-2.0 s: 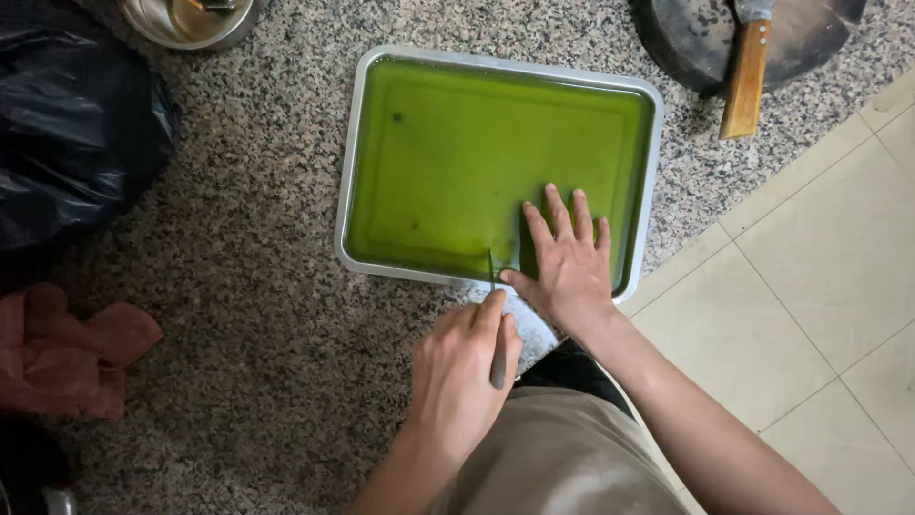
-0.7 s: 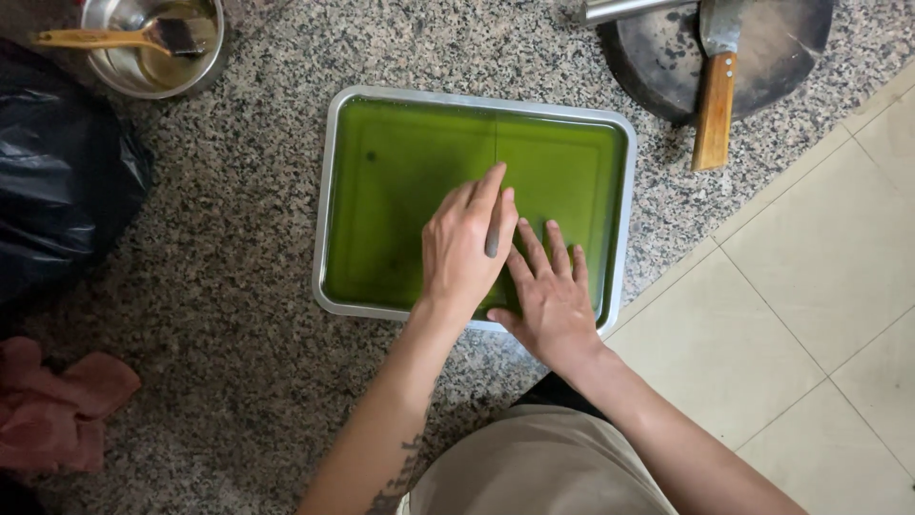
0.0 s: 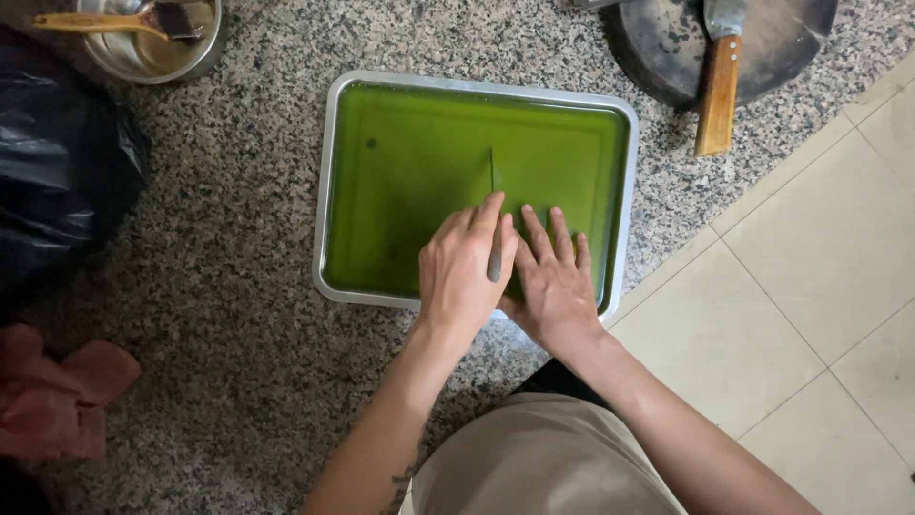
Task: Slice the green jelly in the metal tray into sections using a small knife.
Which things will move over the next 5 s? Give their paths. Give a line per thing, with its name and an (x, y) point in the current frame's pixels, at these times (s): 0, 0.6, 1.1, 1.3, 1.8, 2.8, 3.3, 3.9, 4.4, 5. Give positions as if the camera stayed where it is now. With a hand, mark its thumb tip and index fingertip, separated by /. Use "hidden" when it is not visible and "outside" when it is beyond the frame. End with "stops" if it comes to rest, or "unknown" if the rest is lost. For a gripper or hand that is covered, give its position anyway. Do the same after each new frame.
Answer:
small knife: (493, 213) (487, 286) (485, 338) (484, 352) (469, 338) (495, 178) (497, 184) (490, 252) (487, 307) (486, 354)
left hand: (508, 220)/(501, 196) (500, 289)/(496, 264) (497, 339)/(492, 310) (496, 351)/(488, 328) (485, 331)/(477, 343) (511, 187)/(505, 158) (510, 195)/(503, 168) (504, 260)/(498, 232) (499, 311)/(493, 283) (498, 359)/(490, 351)
right hand: (498, 305)/(508, 228) (510, 294)/(509, 233) (498, 302)/(511, 230) (493, 303)/(510, 229) (498, 306)/(516, 226) (491, 306)/(505, 230) (492, 304)/(509, 227) (515, 298)/(512, 231) (510, 306)/(512, 231) (491, 300)/(514, 224)

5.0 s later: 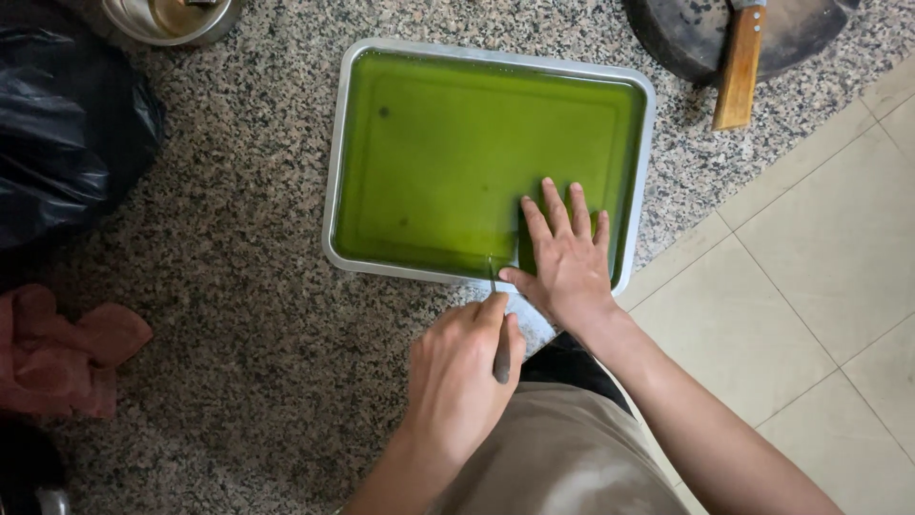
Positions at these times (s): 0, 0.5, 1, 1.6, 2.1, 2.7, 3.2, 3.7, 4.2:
small knife: (497, 318) (435, 315) (346, 315) (329, 279) (310, 241) (310, 169) (309, 112) (321, 108) (328, 139)
metal tray of green jelly: (489, 166) (494, 172) (450, 209) (416, 202) (404, 191) (344, 156) (315, 144) stops
left hand: (509, 323)/(501, 316) (459, 298)/(457, 268) (362, 314)/(365, 275) (339, 271)/(338, 242) (321, 225)/(320, 201) (319, 152)/(311, 122) (325, 115)/(316, 86) (337, 115)/(326, 88) (339, 144)/(333, 121)
right hand: (501, 273)/(528, 197) (624, 207)/(644, 174) (582, 235)/(595, 226) (544, 224)/(554, 169) (531, 186)/(538, 141) (472, 154)/(495, 88) (366, 239)/(368, 162) (373, 243)/(373, 165) (390, 241)/(381, 165)

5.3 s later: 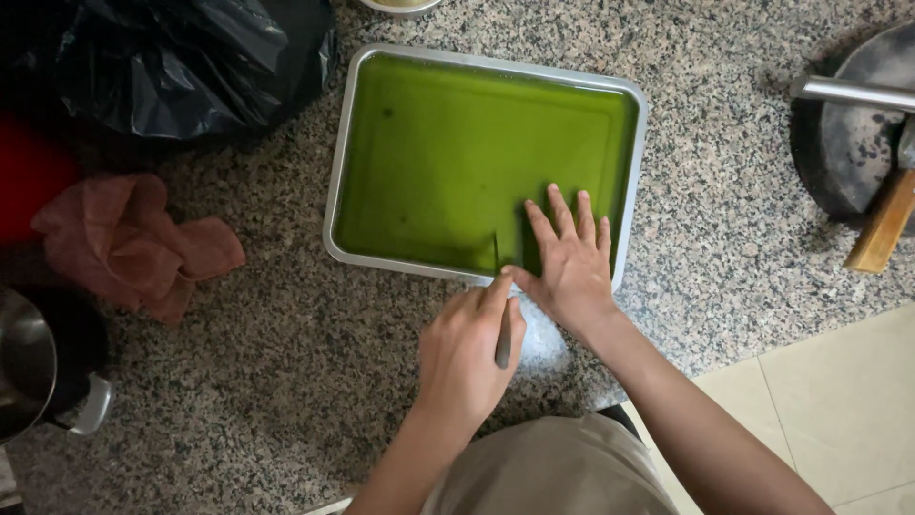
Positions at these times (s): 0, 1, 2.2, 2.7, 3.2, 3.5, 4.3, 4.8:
small knife: (502, 299) (518, 163) (523, 152) (519, 196) (513, 259) (512, 290) (506, 281) (525, 155)
left hand: (513, 302)/(510, 279) (533, 163)/(531, 132) (536, 161)/(533, 134) (534, 204)/(528, 177) (526, 266)/(521, 237) (524, 295)/(519, 269) (525, 279)/(519, 280) (541, 158)/(535, 129)
right hand: (509, 276)/(528, 207) (508, 280)/(530, 206) (509, 276)/(530, 205) (523, 275)/(535, 205) (532, 274)/(535, 207) (520, 281)/(535, 207) (518, 276)/(539, 198) (512, 283)/(532, 208)

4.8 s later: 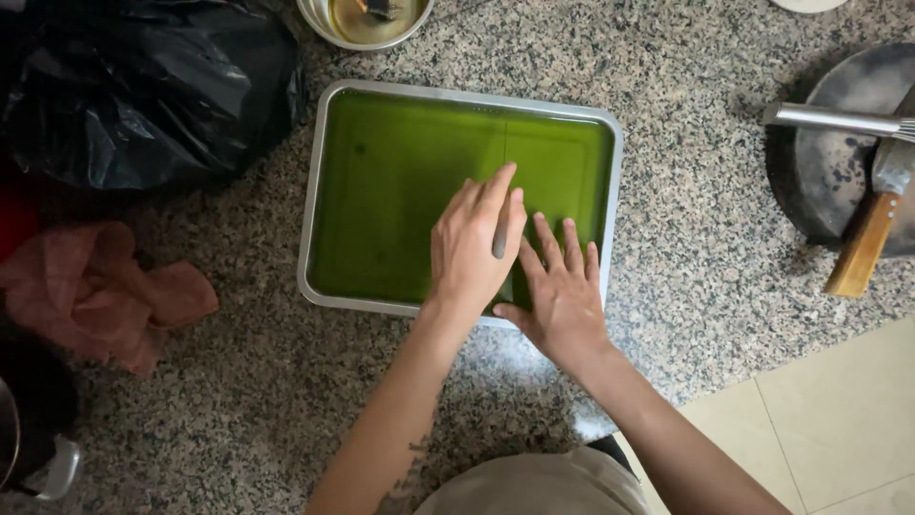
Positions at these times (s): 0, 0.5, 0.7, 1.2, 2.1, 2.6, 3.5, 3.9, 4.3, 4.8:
small knife: (503, 192) (507, 182) (506, 184) (504, 222) (495, 333) (495, 368) (506, 193) (509, 185) (509, 188) (505, 238)
left hand: (519, 194)/(512, 165) (521, 192)/(516, 164) (521, 194)/(515, 166) (517, 229)/(511, 202) (509, 338)/(503, 309) (504, 372)/(498, 344) (522, 197)/(514, 166) (524, 193)/(518, 165) (524, 197)/(517, 171) (520, 245)/(513, 217)

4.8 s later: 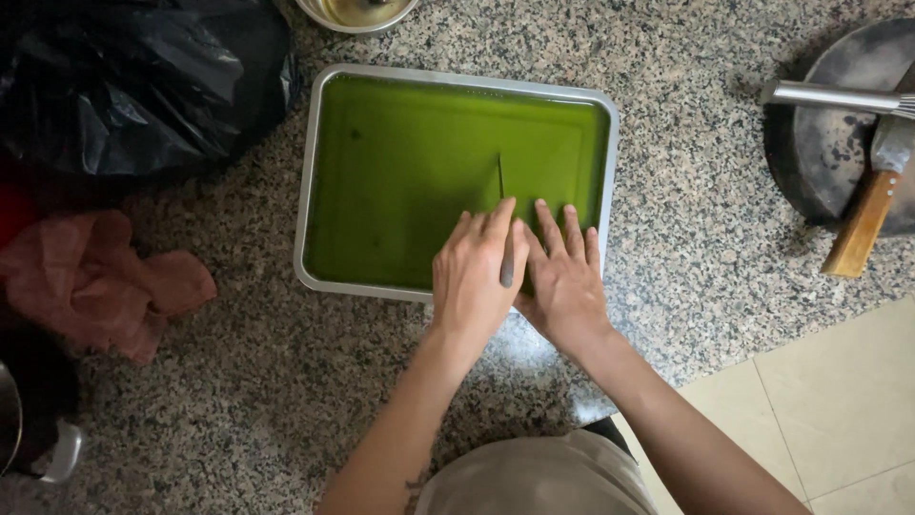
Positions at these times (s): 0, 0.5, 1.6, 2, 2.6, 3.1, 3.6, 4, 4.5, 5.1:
small knife: (505, 220) (500, 279) (488, 307) (507, 175) (508, 166) (507, 196) (503, 255) (501, 298) (497, 349) (496, 252)
left hand: (520, 227)/(513, 199) (513, 283)/(507, 257) (505, 297)/(500, 274) (523, 179)/(515, 150) (524, 174)/(517, 148) (522, 203)/(515, 178) (519, 260)/(512, 233) (519, 299)/(509, 273) (507, 350)/(501, 336) (517, 235)/(509, 204)

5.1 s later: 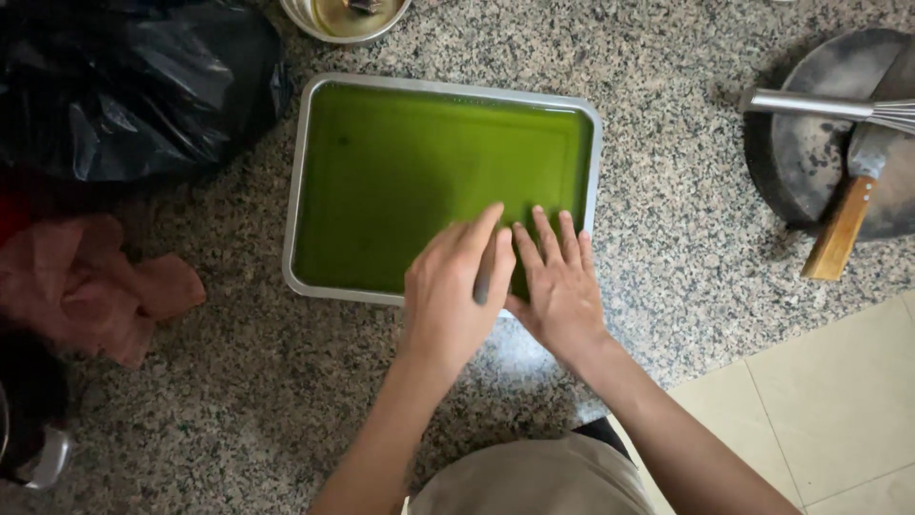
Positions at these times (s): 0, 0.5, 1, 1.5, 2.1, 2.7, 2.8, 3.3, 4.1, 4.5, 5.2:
small knife: (489, 255) (503, 171) (506, 173) (501, 226) (498, 294) (492, 353) (493, 354) (479, 271) (503, 176) (504, 188) (496, 265)
left hand: (509, 238)/(501, 207) (519, 177)/(511, 149) (520, 183)/(513, 157) (515, 233)/(508, 208) (515, 298)/(506, 270) (504, 356)/(497, 335) (503, 354)/(496, 348) (502, 254)/(493, 223) (519, 183)/(512, 156) (518, 195)/(511, 171) (511, 272)/(504, 245)

